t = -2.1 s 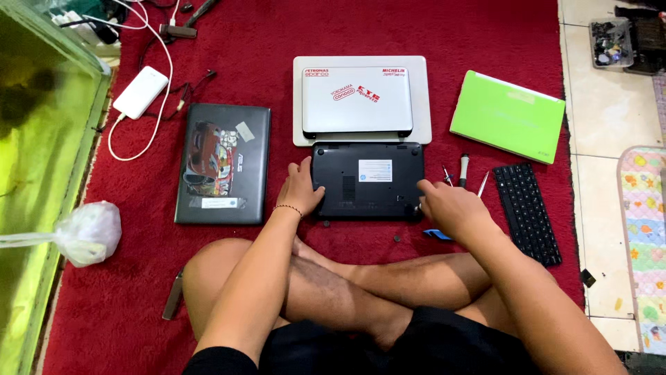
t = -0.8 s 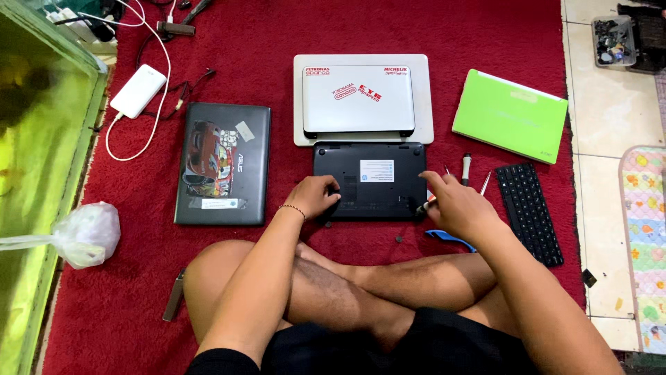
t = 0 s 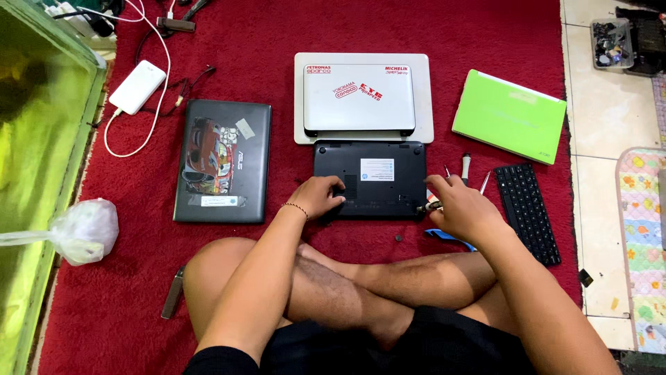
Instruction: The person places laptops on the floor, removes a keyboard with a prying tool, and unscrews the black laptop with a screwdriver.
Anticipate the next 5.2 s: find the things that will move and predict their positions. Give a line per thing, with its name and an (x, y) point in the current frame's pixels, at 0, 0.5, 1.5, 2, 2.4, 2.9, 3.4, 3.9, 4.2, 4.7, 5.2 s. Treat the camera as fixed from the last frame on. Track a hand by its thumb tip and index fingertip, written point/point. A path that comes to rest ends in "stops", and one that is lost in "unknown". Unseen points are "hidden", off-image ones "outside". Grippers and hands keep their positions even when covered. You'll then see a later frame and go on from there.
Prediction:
black and silver screwdriver: (433, 205) (422, 199) (361, 194) (342, 203) (337, 204) (333, 205) stops
left hand: (340, 200)/(343, 190) (367, 209)/(371, 195) (292, 193)/(289, 193) (293, 184)/(293, 186) (309, 181)/(311, 179) (316, 187)/(312, 179) stops
right hand: (438, 213)/(433, 185) (429, 205)/(435, 196) (367, 200)/(367, 190) (343, 207)/(346, 200) (340, 206)/(343, 201) (328, 216)/(323, 211) (329, 214)/(326, 210) (334, 209)/(327, 196) (333, 208)/(336, 201) (334, 205)/(336, 202) (338, 213)/(334, 207)

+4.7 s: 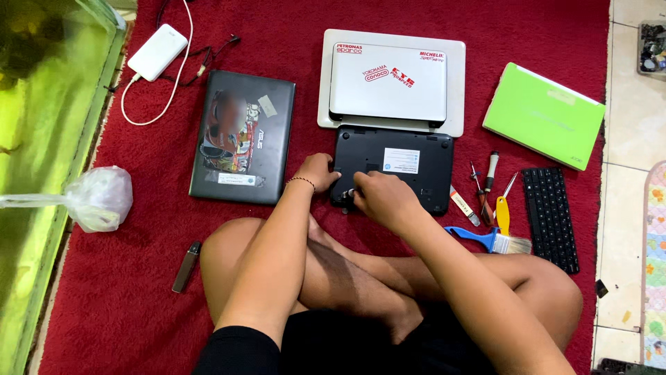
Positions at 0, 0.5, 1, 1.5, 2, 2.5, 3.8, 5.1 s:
left hand: (339, 175)/(332, 163) (339, 175)/(332, 163) (339, 175)/(332, 163) (339, 176)/(333, 164) (339, 176)/(333, 163) (338, 177)/(332, 164) (329, 189)/(331, 181) (337, 199)/(340, 191)
right hand: (358, 193)/(359, 190) (360, 201)/(356, 195) (359, 203)/(360, 199) (360, 205)/(360, 199) (344, 203)/(340, 201) (345, 192)/(343, 185) (343, 191)/(337, 175) (357, 198)/(352, 180)

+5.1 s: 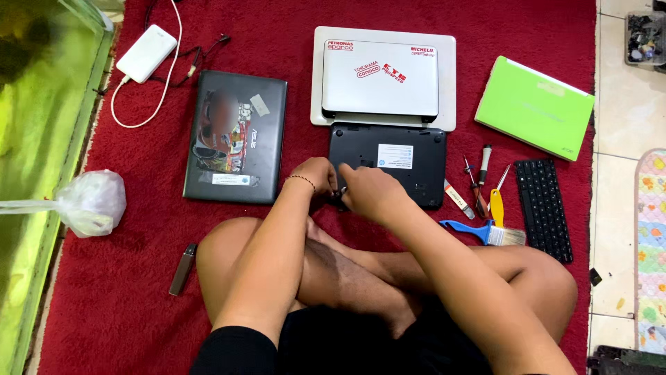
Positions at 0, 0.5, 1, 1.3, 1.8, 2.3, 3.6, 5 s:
black and silver screwdriver: (342, 191) (346, 190) (347, 189) (349, 190) (403, 187) (423, 183) (417, 180) (449, 167)
left hand: (332, 197)/(335, 188) (333, 196)/(336, 192) (335, 193)/(337, 191) (337, 193)/(338, 193) (336, 197)/(336, 187) (338, 192)/(336, 192) (336, 195)/(332, 193) (297, 166)/(301, 171)
right hand: (351, 194)/(346, 177) (355, 191)/(353, 181) (355, 192)/(353, 182) (356, 191)/(353, 183) (407, 192)/(409, 184) (434, 186)/(437, 182) (421, 187)/(424, 180) (436, 180)/(444, 189)

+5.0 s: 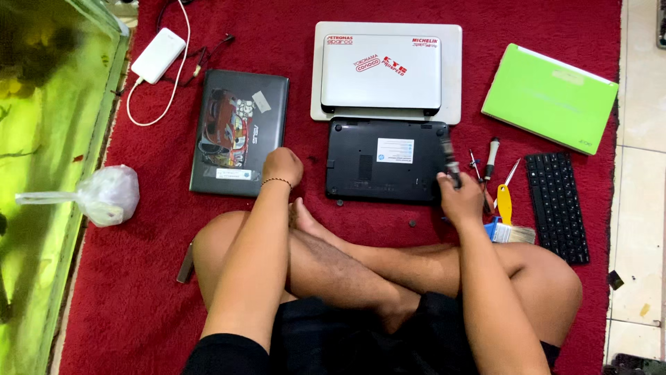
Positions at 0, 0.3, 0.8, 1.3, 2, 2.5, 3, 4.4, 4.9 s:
black laptop with white label: (386, 160) (386, 160) (398, 173) (398, 155) (382, 154) (376, 156) (372, 158) (339, 144) (337, 144)
black and silver screwdriver: (451, 161) (443, 163) (491, 166) (503, 129) (381, 145) (374, 146) (362, 147) (342, 131) (340, 131)
left hand: (295, 162)/(300, 166) (336, 188)/(326, 176) (352, 182)/(346, 164) (353, 168)/(346, 138) (358, 158)/(356, 138) (359, 160)/(357, 142) (359, 159)/(359, 140) (360, 147)/(356, 132) (360, 144)/(353, 121)
right hand: (437, 174)/(445, 184) (433, 184)/(445, 186) (464, 178)/(481, 190) (475, 142)/(493, 158) (399, 146)/(406, 135) (386, 141)/(398, 138) (370, 146)/(377, 145) (340, 132)/(345, 110) (348, 134)/(336, 102)

